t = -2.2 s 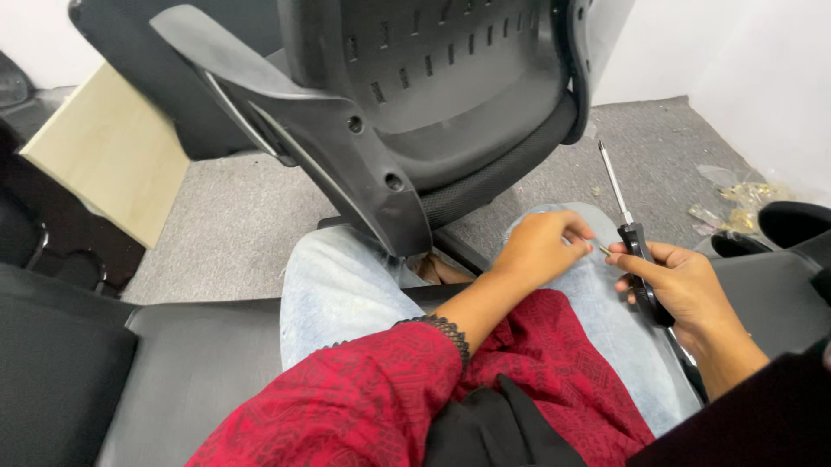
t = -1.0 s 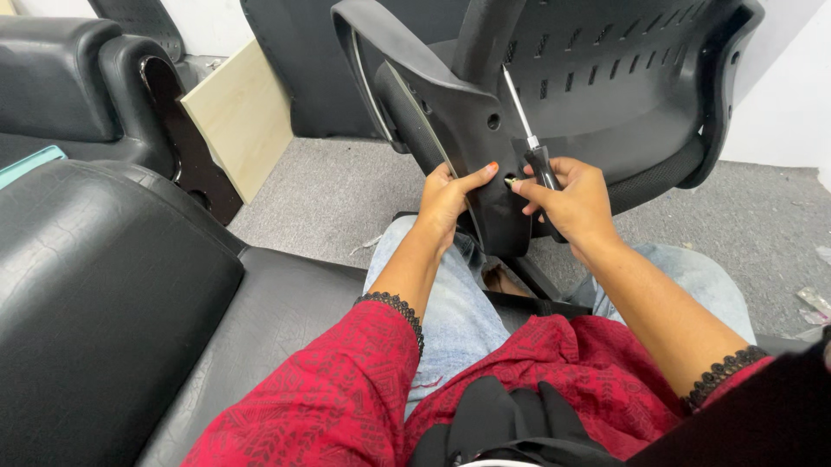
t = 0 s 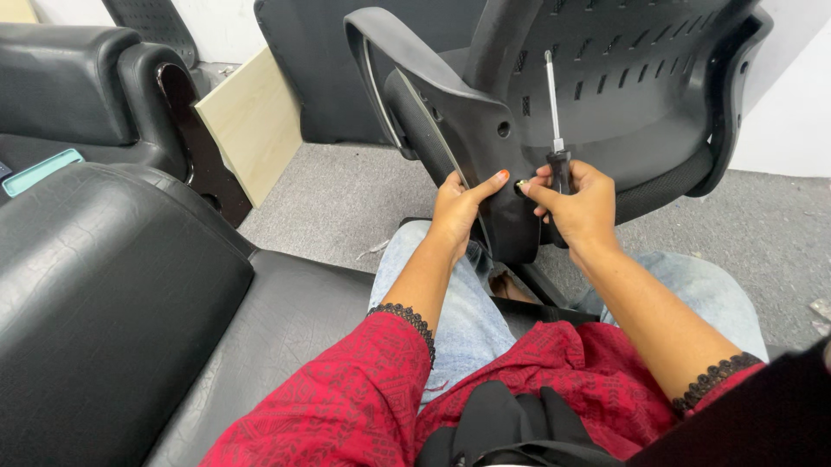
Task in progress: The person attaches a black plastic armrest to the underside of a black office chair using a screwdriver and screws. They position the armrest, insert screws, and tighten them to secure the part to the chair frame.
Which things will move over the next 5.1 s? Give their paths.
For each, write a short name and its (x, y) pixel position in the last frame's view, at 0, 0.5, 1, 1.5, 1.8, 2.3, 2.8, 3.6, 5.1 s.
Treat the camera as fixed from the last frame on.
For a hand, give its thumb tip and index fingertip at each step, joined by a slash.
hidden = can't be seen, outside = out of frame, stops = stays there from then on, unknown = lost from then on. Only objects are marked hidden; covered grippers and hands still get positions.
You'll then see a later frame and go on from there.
black-handled screwdriver: (558, 153) (537, 164) (525, 169) (526, 165) (536, 162) (446, 177) (463, 192) stops
left hand: (503, 175)/(491, 168) (503, 174)/(491, 168) (503, 174)/(491, 169) (504, 173)/(491, 168) (519, 163)/(469, 147) (458, 153)/(470, 172) (507, 177)/(471, 186) (508, 179)/(473, 190) (509, 180)/(474, 193)

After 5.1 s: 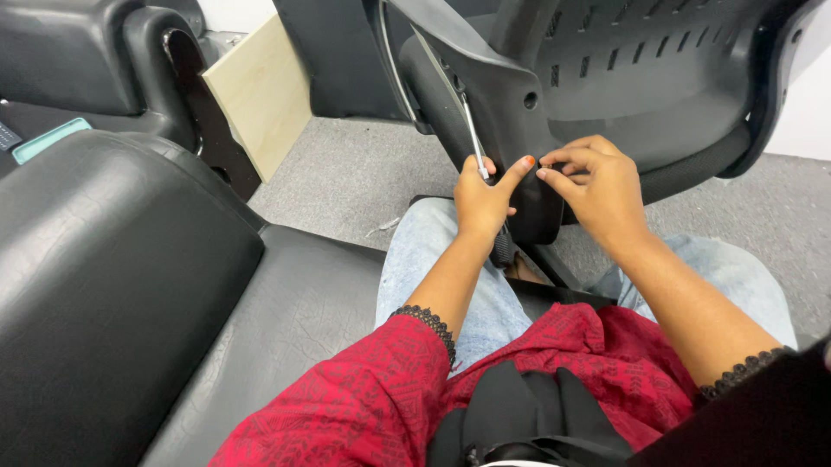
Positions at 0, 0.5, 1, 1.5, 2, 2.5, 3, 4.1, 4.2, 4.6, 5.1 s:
black-handled screwdriver: (484, 176) (486, 180) (486, 182) (484, 178) (485, 190) (598, 209) (618, 240) (618, 236) stops
left hand: (532, 159)/(492, 173) (531, 159)/(493, 177) (531, 161)/(494, 179) (527, 160)/(491, 178) (505, 161)/(497, 186) (597, 170)/(601, 183) (533, 147)/(472, 139) (543, 156)/(498, 144) (544, 159)/(498, 144) (536, 154)/(499, 144) (544, 161)/(499, 145)
right hand: (544, 172)/(546, 158) (551, 174)/(548, 165) (547, 167)/(572, 144) (543, 166)/(566, 150) (551, 183)/(567, 160) (612, 278)/(601, 243) (649, 292)/(648, 270) (645, 289)/(653, 260) (648, 289)/(654, 259) (642, 283)/(659, 256) (648, 292)/(663, 256)

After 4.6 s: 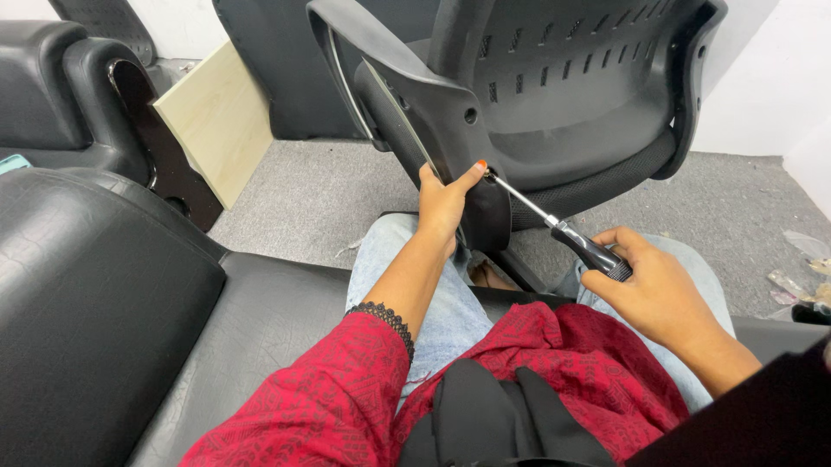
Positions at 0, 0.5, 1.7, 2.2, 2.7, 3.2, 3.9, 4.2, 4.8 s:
black-handled screwdriver: (561, 230) (561, 230) (554, 218) (562, 200) (564, 213) (558, 222) (566, 206) (566, 217) (565, 207)
left hand: (481, 164)/(449, 156) (488, 169)/(449, 157) (474, 145)/(448, 143) (481, 145)/(453, 146) (479, 147)/(449, 146) (482, 149)/(451, 148) stops
right hand: (584, 274)/(598, 248) (589, 281)/(600, 248) (572, 217)/(564, 226) (578, 226)/(586, 204) (571, 246)/(571, 220) (583, 220)/(570, 228) (592, 227)/(596, 215) (589, 228)/(587, 223) (586, 232)/(598, 212)

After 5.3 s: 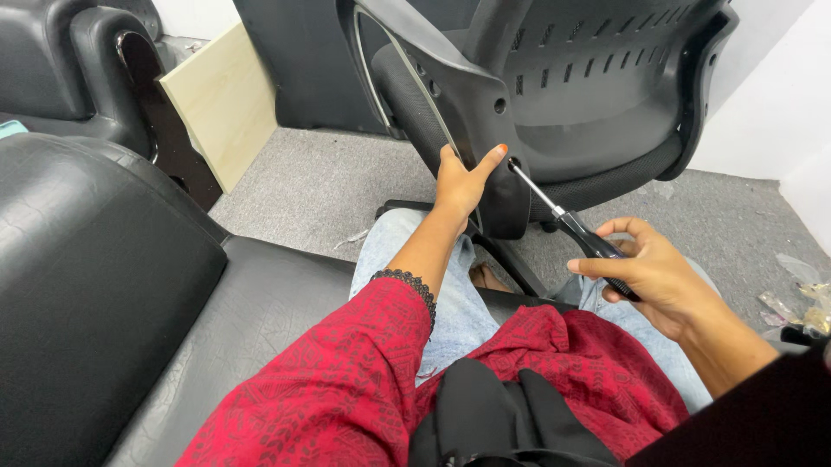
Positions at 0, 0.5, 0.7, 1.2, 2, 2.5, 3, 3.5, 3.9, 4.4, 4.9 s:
right hand: (578, 258)/(590, 235) (603, 226)/(587, 230) (602, 232)/(595, 237) (597, 233)/(595, 231) (609, 218)/(594, 238) (595, 237)/(599, 237) (589, 261)/(605, 232) (596, 233)/(600, 228) (592, 234)/(601, 219) (575, 258)/(587, 229) (597, 229)/(577, 236)

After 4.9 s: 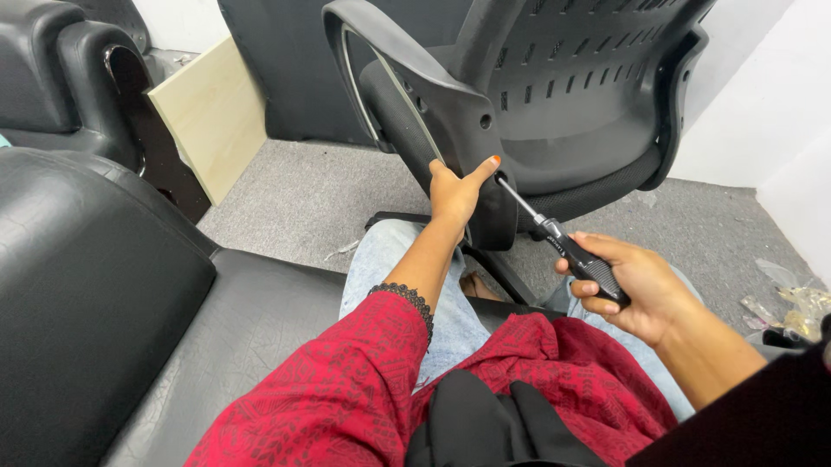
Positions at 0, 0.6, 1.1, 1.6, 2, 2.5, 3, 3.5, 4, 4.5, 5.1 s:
right hand: (584, 237)/(565, 244) (591, 234)/(584, 226) (597, 246)/(585, 245) (590, 243)/(582, 240) (585, 238)/(580, 234) (575, 241)/(581, 224) (577, 238)/(567, 242) (572, 247)/(568, 237) (569, 254)/(572, 252) (565, 240)/(558, 252) (571, 261)/(583, 241)

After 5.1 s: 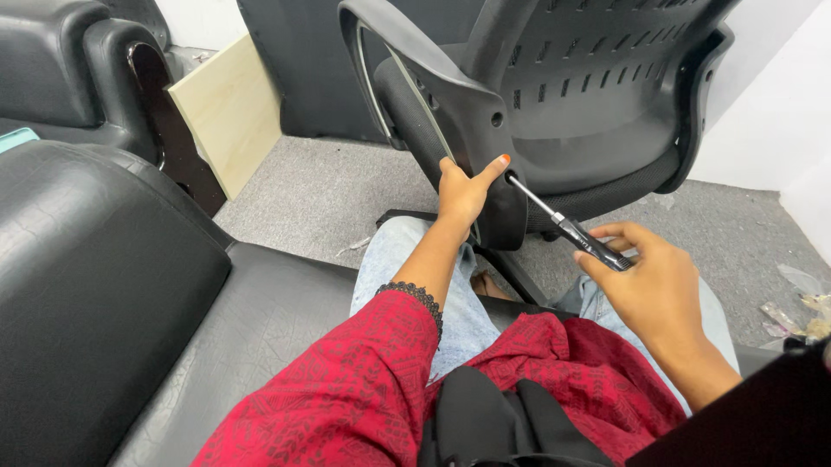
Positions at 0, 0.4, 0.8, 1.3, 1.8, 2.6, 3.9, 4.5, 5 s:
right hand: (585, 259)/(598, 239) (595, 239)/(585, 235) (581, 251)/(592, 229) (588, 234)/(572, 248) (578, 255)/(584, 228) (580, 263)/(585, 232) (589, 251)/(582, 237) (577, 240)/(567, 226) (587, 235)/(568, 241)

